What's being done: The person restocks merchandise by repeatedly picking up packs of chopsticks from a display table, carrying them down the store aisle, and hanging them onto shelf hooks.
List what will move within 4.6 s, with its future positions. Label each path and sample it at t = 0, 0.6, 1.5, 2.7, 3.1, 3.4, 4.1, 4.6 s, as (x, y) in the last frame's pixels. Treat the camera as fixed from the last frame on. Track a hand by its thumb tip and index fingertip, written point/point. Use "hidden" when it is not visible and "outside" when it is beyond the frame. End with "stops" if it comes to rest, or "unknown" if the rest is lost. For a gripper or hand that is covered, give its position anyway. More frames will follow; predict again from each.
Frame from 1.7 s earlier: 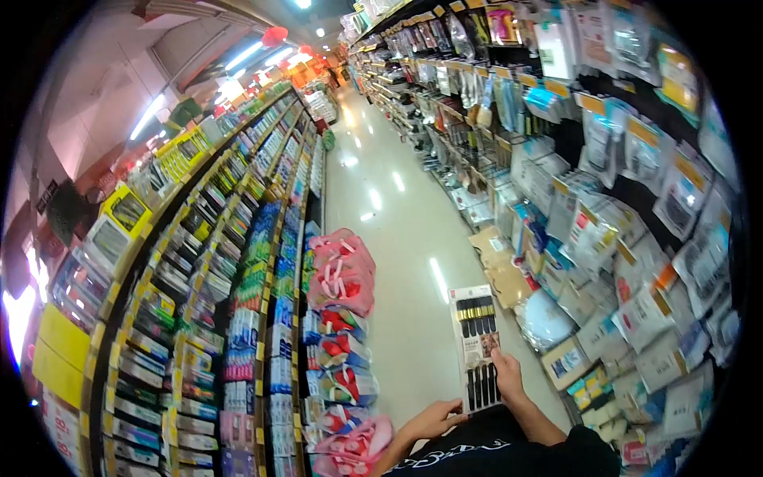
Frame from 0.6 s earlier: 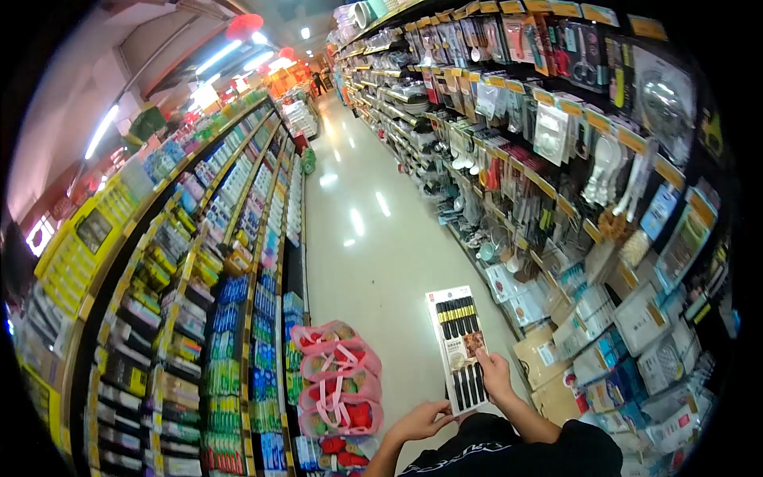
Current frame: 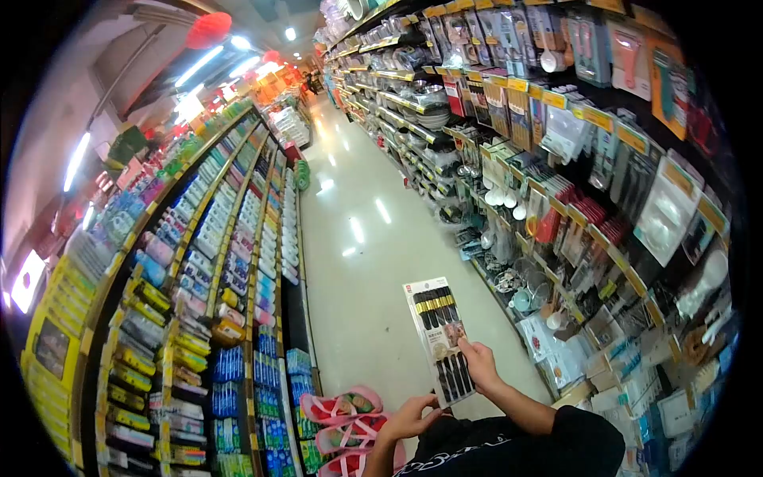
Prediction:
pack of black chopsticks with gold bands: (442, 341) (443, 194) (470, 116) (478, 113) (480, 108) (480, 108) hidden hidden
left hand: (443, 411)/(443, 406) (424, 240)/(429, 239) (457, 141)/(457, 142) (460, 131)/(463, 132) (464, 133)/(465, 130) (494, 179)/(495, 176) (565, 409)/(562, 417) outside
right hand: (461, 343)/(458, 354) (457, 204)/(454, 214) (473, 122)/(476, 124) (474, 114)/(479, 116) (478, 150)/(489, 151) (487, 199)/(493, 206) (538, 407)/(538, 425) outside

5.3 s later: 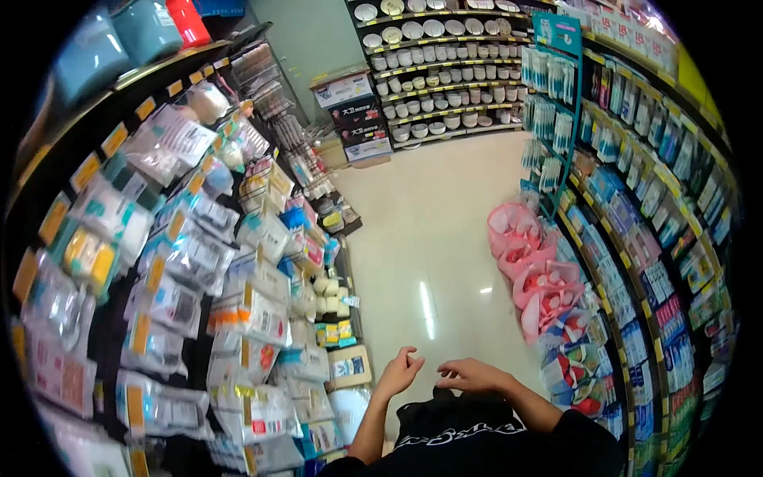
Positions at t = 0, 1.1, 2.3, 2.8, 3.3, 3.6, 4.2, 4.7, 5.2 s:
pack of black chopsticks with gold bands: hidden (356, 68) (356, 68) (356, 68) (355, 67) (354, 66) (361, 94) (398, 109) (414, 127)
left hand: (422, 361)/(415, 353) (370, 167)/(369, 172) (357, 101)/(354, 106) (354, 77)/(351, 76) (356, 67)/(352, 69) (357, 66)/(352, 68) (376, 90)/(373, 97) (408, 98)/(408, 105) (425, 111)/(426, 121)
right hand: (441, 385)/(445, 374) (366, 160)/(371, 161) (361, 92)/(363, 92) (361, 70)/(364, 67) (360, 67)/(361, 67) (362, 66)/(360, 64) (376, 83)/(370, 86) (402, 97)/(399, 102) (414, 115)/(412, 120)

